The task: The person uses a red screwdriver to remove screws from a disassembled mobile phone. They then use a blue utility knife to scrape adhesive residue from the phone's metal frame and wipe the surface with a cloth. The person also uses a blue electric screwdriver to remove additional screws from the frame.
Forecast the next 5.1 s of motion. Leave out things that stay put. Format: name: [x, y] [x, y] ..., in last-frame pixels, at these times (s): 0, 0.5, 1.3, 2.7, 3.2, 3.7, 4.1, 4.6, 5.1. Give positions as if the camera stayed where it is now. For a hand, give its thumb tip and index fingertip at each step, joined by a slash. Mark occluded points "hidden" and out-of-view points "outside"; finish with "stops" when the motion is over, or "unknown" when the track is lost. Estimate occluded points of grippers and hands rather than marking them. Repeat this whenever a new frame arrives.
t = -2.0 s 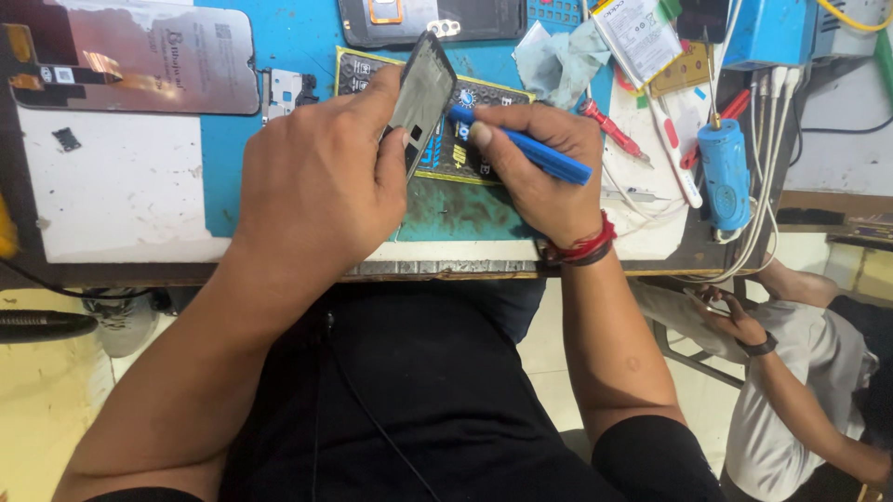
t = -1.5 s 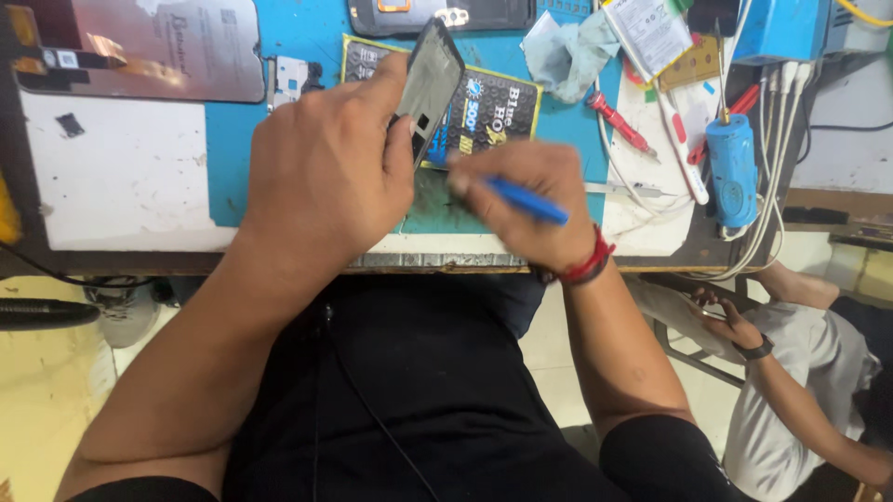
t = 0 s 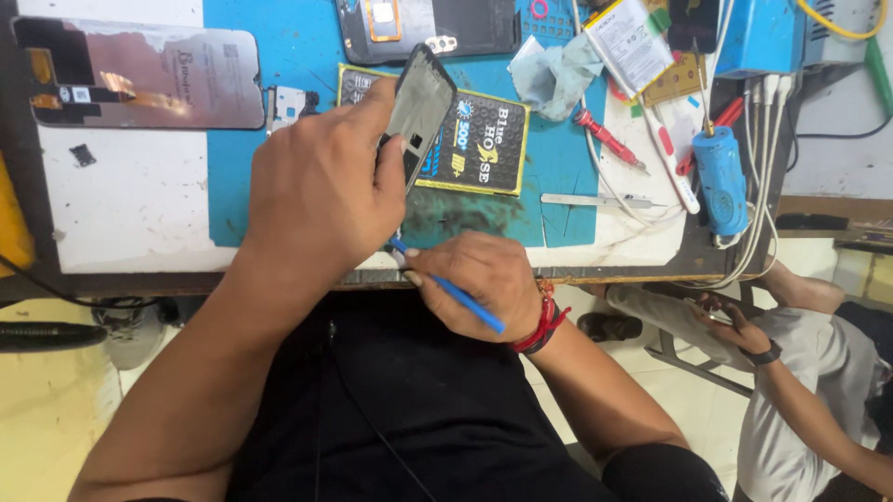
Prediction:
grey and black metal phone frame: [416, 123] [416, 120] [343, 63] [353, 80] [354, 83] [356, 84] [346, 91] stops
blue utility knife: [446, 284] [442, 293] [530, 217] [494, 170] [493, 173] [492, 177] [527, 162] [562, 125] [498, 177]
left hand: [396, 146]/[388, 80] [400, 143]/[393, 74] [357, 77]/[338, 1] [275, 52]/[355, 37] [291, 67]/[356, 36] [263, 72]/[380, 67] [248, 68]/[378, 53] [249, 95]/[370, 44] [250, 84]/[371, 45]
right hand: [422, 267]/[418, 260] [413, 271]/[414, 262] [502, 197]/[509, 172] [460, 146]/[464, 135] [455, 153]/[457, 143] [454, 158]/[454, 146] [498, 138]/[494, 116] [531, 97]/[514, 85] [463, 152]/[464, 150]

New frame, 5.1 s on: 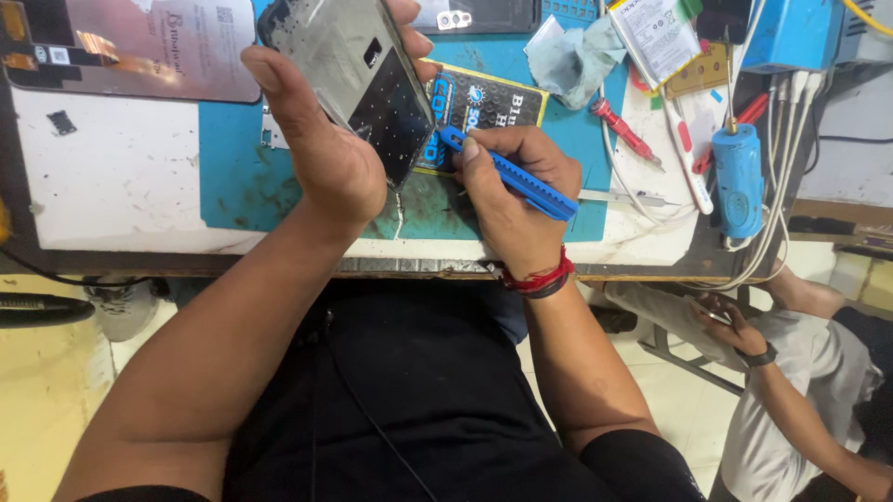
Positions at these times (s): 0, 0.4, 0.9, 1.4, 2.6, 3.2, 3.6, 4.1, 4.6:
grey and black metal phone frame: [357, 75] [359, 76] [364, 76] [368, 80] [365, 76] [363, 84] [385, 118] [349, 119] [348, 124]
left hand: [246, 66]/[380, 26] [253, 67]/[389, 31] [265, 79]/[398, 37] [275, 90]/[402, 41] [270, 67]/[392, 59] [285, 110]/[401, 51] [433, 195]/[394, 52] [404, 179]/[363, 60] [403, 183]/[368, 74]
right hand: [473, 145]/[473, 142] [473, 145]/[471, 143] [460, 153]/[461, 150] [469, 150]/[470, 150] [463, 148]/[468, 135] [480, 148]/[483, 137] [483, 140]/[492, 124] [474, 159]/[479, 146] [469, 169]/[478, 163]

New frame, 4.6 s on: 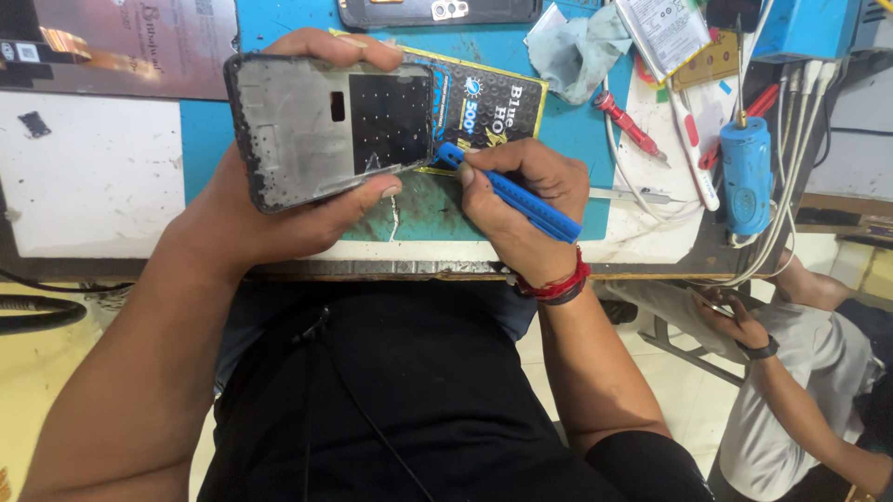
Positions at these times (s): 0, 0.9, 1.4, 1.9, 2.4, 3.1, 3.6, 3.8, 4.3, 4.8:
grey and black metal phone frame: [332, 128] [340, 136] [343, 147] [350, 174] [386, 235] [394, 234] [392, 232] [396, 228] [392, 222] [399, 207]
blue utility knife: [509, 191] [510, 200] [500, 198] [503, 202] [508, 196] [506, 209] [502, 213] [505, 193] [499, 246] [500, 246]
left hand: [394, 189]/[352, 76] [398, 191]/[360, 84] [396, 196]/[358, 92] [407, 219]/[374, 123] [418, 217]/[409, 202] [406, 201]/[414, 202] [415, 203]/[414, 199] [416, 205]/[412, 197] [411, 202]/[401, 194] [408, 194]/[398, 191]
right hand: [465, 171]/[474, 164] [466, 176]/[470, 166] [463, 179]/[465, 161] [468, 188]/[462, 173] [468, 174]/[464, 172] [468, 189]/[465, 187] [460, 188]/[458, 183] [467, 170]/[464, 169] [455, 212]/[454, 213] [456, 233]/[455, 229]

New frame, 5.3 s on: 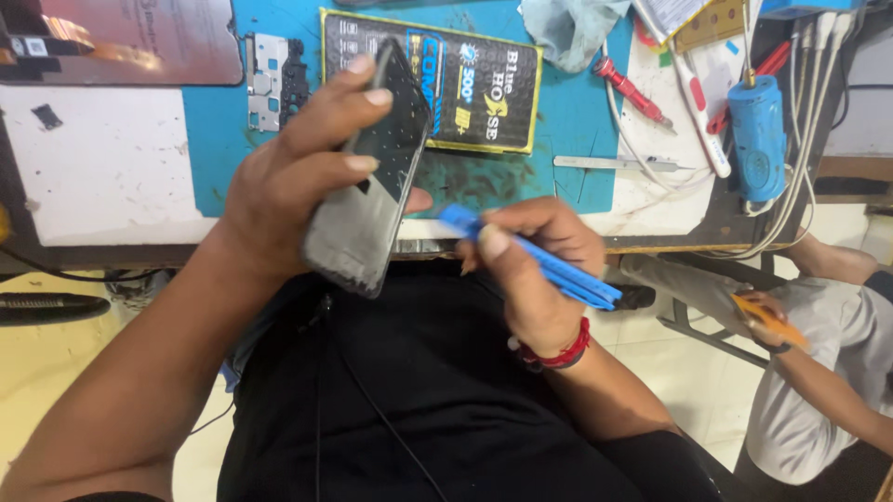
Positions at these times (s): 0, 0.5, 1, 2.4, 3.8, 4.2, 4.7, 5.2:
grey and black metal phone frame: [374, 167] [432, 117] [413, 112] [353, 51] [357, 56] [352, 53] [348, 60] [349, 63]
blue utility knife: [530, 257] [524, 201] [526, 230] [522, 108] [480, 111] [463, 145] [466, 137] [471, 147]
left hand: [414, 204]/[362, 158] [405, 189]/[300, 57] [448, 209]/[447, 175] [347, 72]/[300, 53] [353, 76]/[312, 32] [349, 74]/[311, 29] [349, 77]/[310, 45] [348, 73]/[306, 48]
right hand: [491, 231]/[489, 223] [495, 180]/[505, 156] [498, 233]/[491, 199] [475, 90]/[481, 69] [422, 89]/[424, 86] [411, 121]/[416, 115] [423, 115]/[428, 105] [426, 124]/[431, 114]

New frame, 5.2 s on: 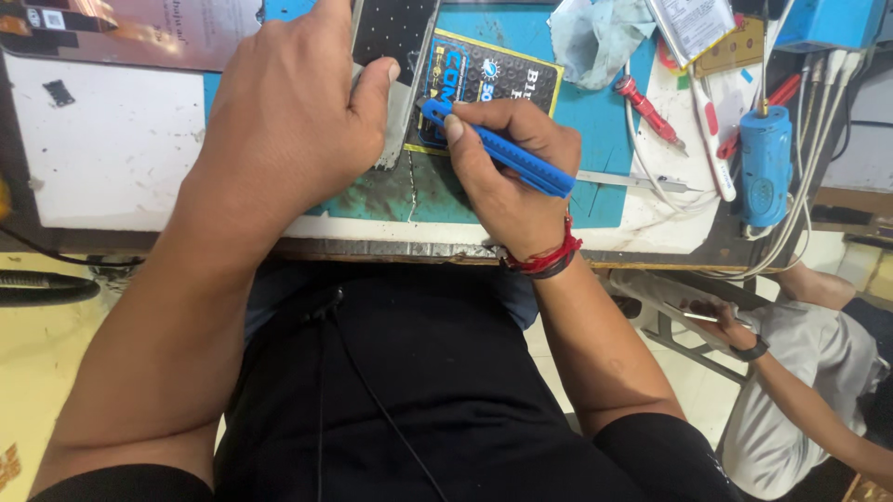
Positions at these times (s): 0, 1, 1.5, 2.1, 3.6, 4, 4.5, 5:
blue utility knife: [498, 148] [496, 147] [496, 146] [493, 148] [498, 149] [493, 157] [481, 193] [559, 173]
left hand: [384, 66]/[345, 37] [380, 66]/[343, 46] [380, 65]/[343, 37] [382, 64]/[343, 31] [374, 67]/[341, 25] [377, 71]/[350, 28] [382, 65]/[349, 27] [373, 55]/[364, 34]
right hand: [456, 122]/[462, 113] [452, 121]/[460, 114] [451, 124]/[456, 114] [451, 125]/[456, 116] [455, 124]/[460, 116] [454, 132]/[460, 123] [439, 180]/[444, 173] [522, 147]/[541, 130]

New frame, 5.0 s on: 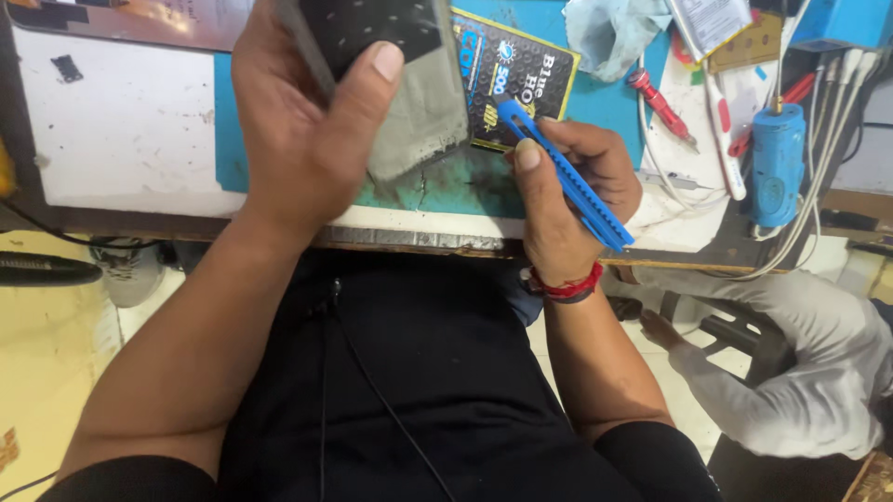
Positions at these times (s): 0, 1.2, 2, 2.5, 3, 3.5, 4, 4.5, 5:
grey and black metal phone frame: [391, 63] [377, 74] [389, 80] [390, 84] [380, 83] [270, 80] [381, 117] [454, 70] [420, 80]
blue utility knife: [564, 173] [512, 168] [490, 200] [503, 186] [465, 241] [669, 17] [663, 42] [658, 64] [658, 64]
crumpled pale blue cloth: [614, 31] [614, 31] [614, 31] [614, 31] [614, 31] [614, 31] [695, 1] [554, 84] [481, 78]
left hand: [378, 54]/[370, 33] [325, 35]/[393, 38] [345, 84]/[419, 64] [333, 70]/[417, 53] [316, 95]/[414, 72] [180, 55]/[290, 7] [378, 135]/[376, 91] [444, 203]/[434, 150] [475, 200]/[457, 140]
right hand: [527, 147]/[546, 130] [460, 142]/[465, 134] [443, 176]/[448, 161] [455, 155]/[466, 138] [435, 227]/[434, 213] [568, 79]/[628, 21] [699, 20]/[706, 13] [546, 117]/[556, 85] [501, 104]/[496, 82]

